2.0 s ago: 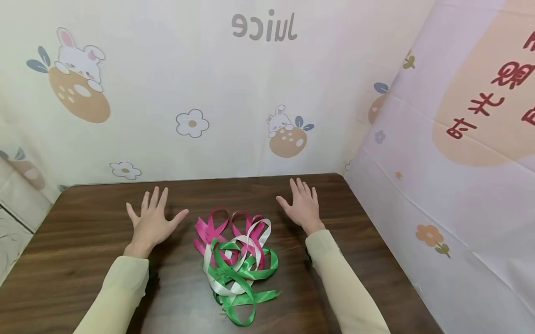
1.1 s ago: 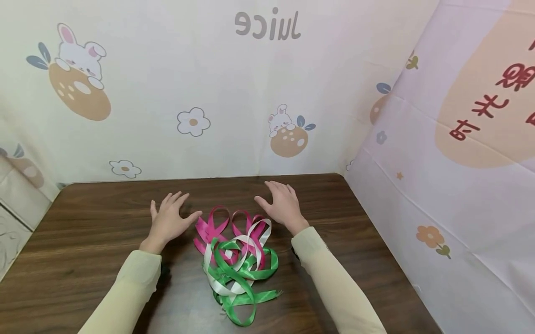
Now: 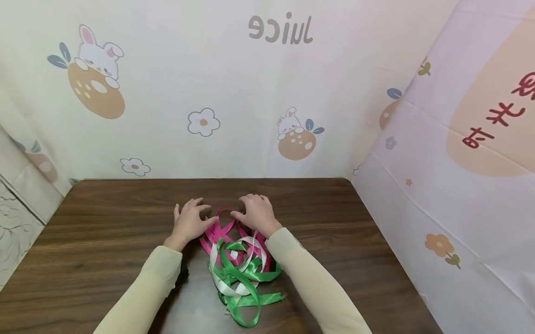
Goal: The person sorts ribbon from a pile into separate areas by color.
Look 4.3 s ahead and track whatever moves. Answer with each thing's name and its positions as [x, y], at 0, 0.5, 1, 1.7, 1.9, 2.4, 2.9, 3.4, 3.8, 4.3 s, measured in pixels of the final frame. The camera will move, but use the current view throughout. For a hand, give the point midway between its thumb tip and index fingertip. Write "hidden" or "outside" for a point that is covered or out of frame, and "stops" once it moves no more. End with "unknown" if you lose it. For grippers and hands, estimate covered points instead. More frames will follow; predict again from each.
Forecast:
pink satin ribbon: [225, 210] [225, 210] [227, 210] [228, 206] [230, 205] [234, 202] [236, 198] [238, 195] stops
left hand: [220, 214] [222, 218] [221, 224] [218, 216] [218, 214] [217, 212] [217, 205] [213, 202] [206, 200] [195, 198]
right hand: [243, 208] [243, 214] [245, 216] [255, 204] [258, 202] [263, 200] [269, 196] [278, 191] [287, 189] [295, 187]

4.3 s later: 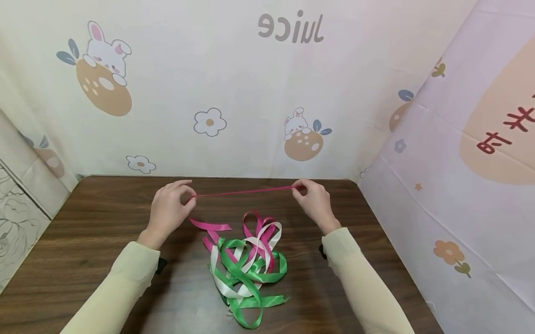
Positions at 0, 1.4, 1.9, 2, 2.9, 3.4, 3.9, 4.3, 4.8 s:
left hand: [200, 198] [171, 197] [172, 191] [171, 190] [174, 184] [175, 188] [174, 188] [171, 187] [170, 185]
right hand: [301, 189] [316, 188] [318, 187] [319, 188] [321, 188] [319, 189] [320, 189] [323, 188] [324, 185]

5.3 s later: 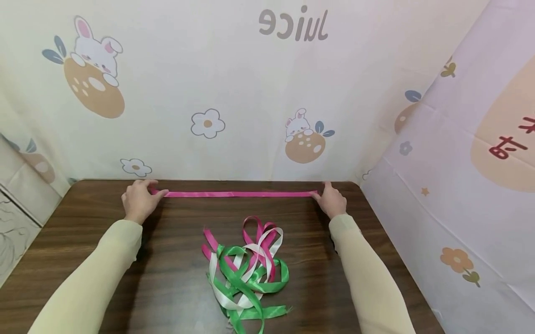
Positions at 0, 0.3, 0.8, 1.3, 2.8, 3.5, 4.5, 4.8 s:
left hand: [167, 187] [169, 187] [182, 188] [197, 194] [233, 213] [244, 221] [252, 228] [252, 232]
right hand: [327, 188] [328, 187] [321, 186] [310, 190] [277, 206] [270, 214] [265, 221] [265, 223]

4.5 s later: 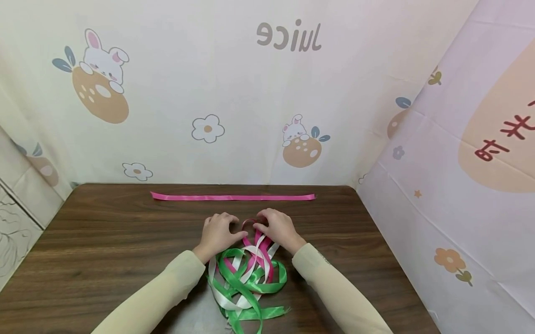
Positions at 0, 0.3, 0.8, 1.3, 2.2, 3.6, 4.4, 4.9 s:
pink satin ribbon: [250, 221] [249, 221] [248, 223] [250, 217] [250, 210] [244, 204] [241, 202] [240, 201]
left hand: [250, 230] [250, 233] [245, 233] [243, 224] [239, 214] [216, 207] [194, 201] [183, 201]
right hand: [263, 222] [263, 225] [265, 225] [271, 220] [280, 210] [302, 202] [315, 200] [321, 198]

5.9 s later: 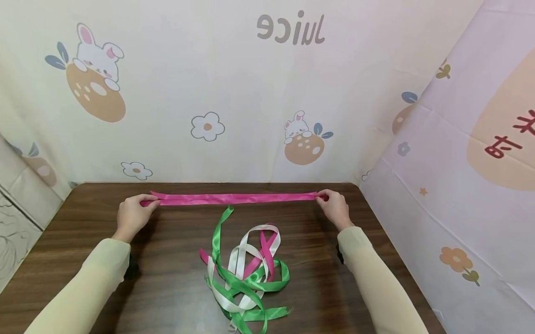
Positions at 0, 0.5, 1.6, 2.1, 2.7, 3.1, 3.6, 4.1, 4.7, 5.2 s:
left hand: [163, 200] [161, 198] [157, 200] [154, 201] [153, 201] [151, 201] [149, 202] [146, 190] [181, 194] [212, 207]
right hand: [325, 197] [328, 198] [331, 201] [332, 201] [332, 202] [333, 201] [333, 201] [335, 195] [311, 197] [292, 209]

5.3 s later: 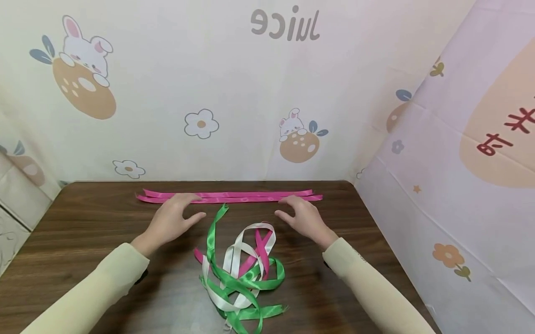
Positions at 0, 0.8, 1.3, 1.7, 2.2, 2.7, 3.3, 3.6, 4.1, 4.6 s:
green satin ribbon: [226, 277] [225, 277] [225, 285] [222, 294] [223, 302] stops
left hand: [210, 208] [226, 244] [220, 260] [217, 282] [225, 287] [242, 233] [256, 232] [263, 236] [269, 237] [268, 235]
right hand: [285, 209] [270, 229] [270, 241] [270, 250] [269, 246] [278, 229] [276, 237] [276, 239] [276, 242] [283, 236]

